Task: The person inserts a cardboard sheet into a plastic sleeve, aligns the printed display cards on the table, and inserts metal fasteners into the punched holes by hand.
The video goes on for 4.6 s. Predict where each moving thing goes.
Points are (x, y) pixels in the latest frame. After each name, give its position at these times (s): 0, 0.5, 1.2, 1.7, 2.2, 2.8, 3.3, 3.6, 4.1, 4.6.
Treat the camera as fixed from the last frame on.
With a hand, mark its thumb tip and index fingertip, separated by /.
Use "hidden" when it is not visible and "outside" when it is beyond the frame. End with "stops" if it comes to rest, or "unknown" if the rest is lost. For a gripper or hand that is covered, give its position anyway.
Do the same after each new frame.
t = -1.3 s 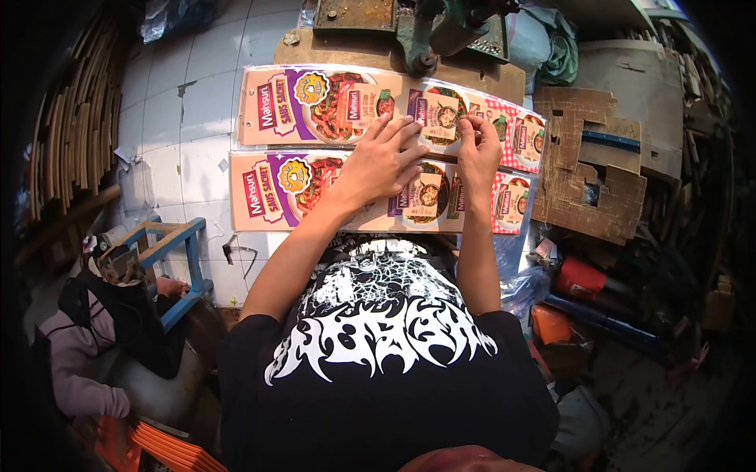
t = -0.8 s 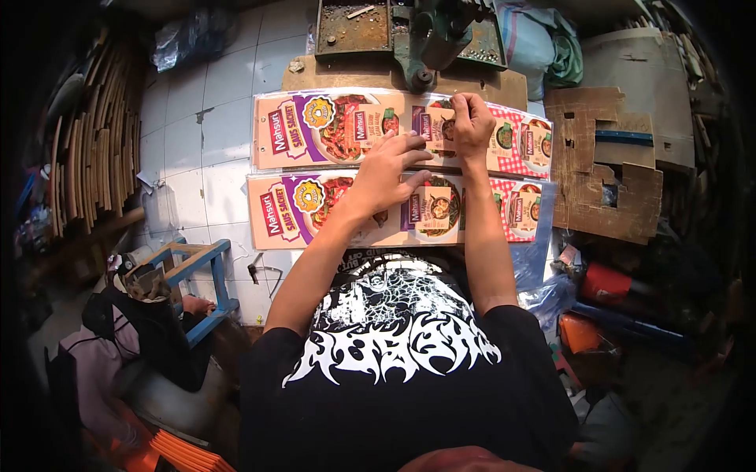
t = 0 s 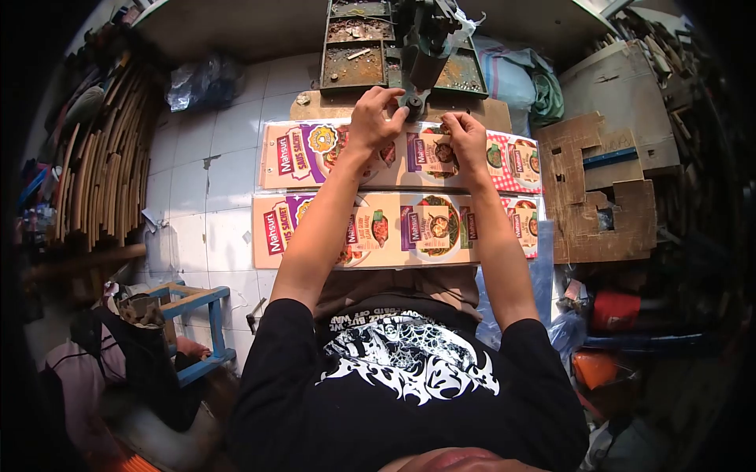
left hand: (402, 109)/(402, 92) (410, 115)/(406, 97) (413, 113)/(409, 96) (414, 112)/(410, 95) (416, 113)/(414, 98) stops
right hand: (446, 113)/(442, 117) (437, 95)/(433, 91) (430, 95)/(427, 94) (430, 95)/(427, 96) (444, 91)/(437, 93) stops

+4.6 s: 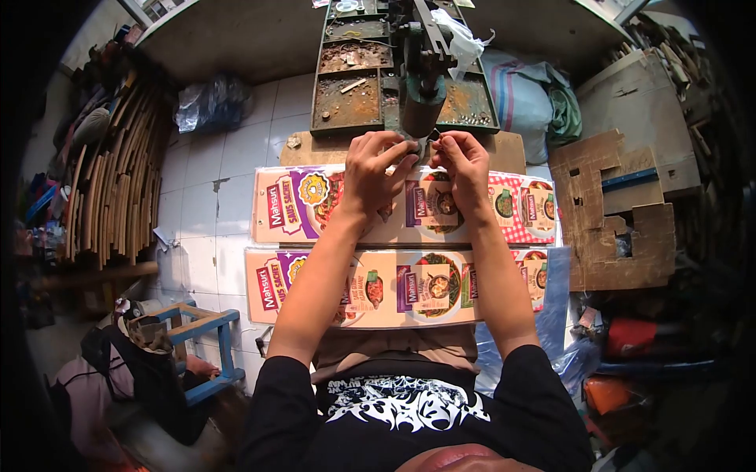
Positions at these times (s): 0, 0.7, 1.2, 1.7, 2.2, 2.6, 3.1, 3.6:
right hand: (445, 137)/(438, 136) (433, 140)/(430, 138) (429, 141)/(427, 142) (431, 141)/(430, 143) (434, 142)/(432, 142) (434, 141)/(431, 142) (429, 153)/(422, 144) (424, 148)/(427, 139)

